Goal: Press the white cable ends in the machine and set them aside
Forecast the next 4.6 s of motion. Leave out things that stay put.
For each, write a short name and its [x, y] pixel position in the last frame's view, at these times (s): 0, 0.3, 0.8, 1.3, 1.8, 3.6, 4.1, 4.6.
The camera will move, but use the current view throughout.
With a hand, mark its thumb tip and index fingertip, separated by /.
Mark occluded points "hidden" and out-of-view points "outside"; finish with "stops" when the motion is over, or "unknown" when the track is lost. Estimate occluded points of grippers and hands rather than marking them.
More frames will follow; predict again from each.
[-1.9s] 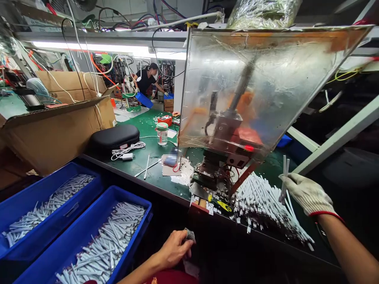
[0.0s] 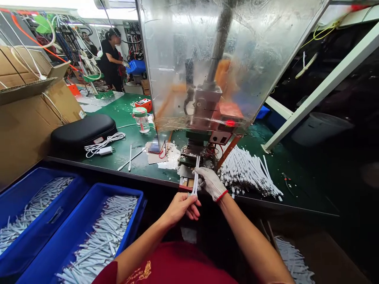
pair of short white cables: [196, 177] [195, 176] [195, 176] [196, 176] [196, 174] [222, 193] [194, 214] [182, 233]
right hand: [194, 168]/[194, 173] [194, 167]/[193, 172] [194, 167]/[193, 171] [194, 166]/[193, 171] [195, 162]/[193, 166] [232, 171]/[223, 173] [239, 213]/[232, 210] [193, 224]/[186, 217]

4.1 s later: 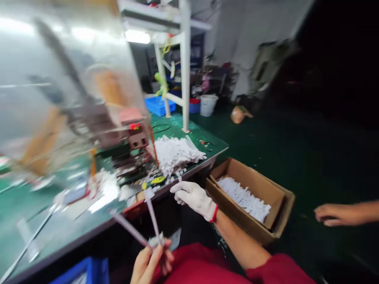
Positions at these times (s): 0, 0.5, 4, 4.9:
pair of short white cables: [145, 227] [140, 258] outside outside
small black and orange cutting pliers: [205, 144] [205, 144] [204, 165] [114, 257]
left hand: [162, 243]/[169, 244] outside outside outside
right hand: [175, 191]/[173, 192] [140, 239]/[135, 239] [202, 168]/[195, 169] outside/[95, 259]

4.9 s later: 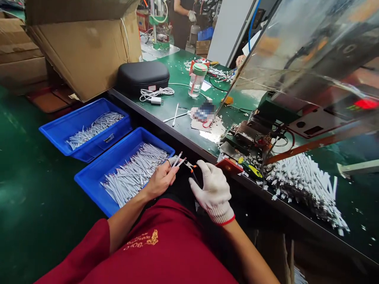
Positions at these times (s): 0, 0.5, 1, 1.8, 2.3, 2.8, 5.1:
pair of short white cables: [176, 162] [176, 166] [178, 170] [178, 179] [178, 181] [173, 177] hidden
small black and orange cutting pliers: [193, 170] [191, 175] [196, 180] [193, 180] [193, 185] hidden [210, 207]
left hand: [179, 166]/[182, 160] [178, 172]/[181, 166] [180, 174]/[184, 170] [178, 183]/[181, 172] [178, 186]/[182, 174] [173, 181]/[176, 180] [141, 151]/[142, 153]
right hand: [193, 179]/[200, 162] [191, 182]/[196, 166] [195, 184]/[198, 173] [192, 188]/[196, 172] [192, 190]/[194, 179] unknown

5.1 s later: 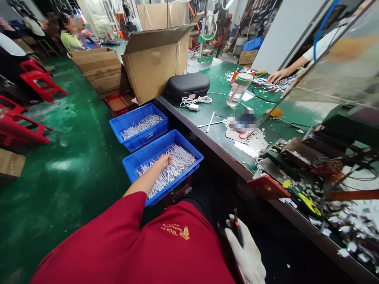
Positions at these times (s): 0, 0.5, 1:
small black and orange cutting pliers: [237, 226] [221, 219] [218, 216]
right hand: [230, 225]/[232, 217] [214, 219]/[216, 211] [209, 217]/[214, 210]

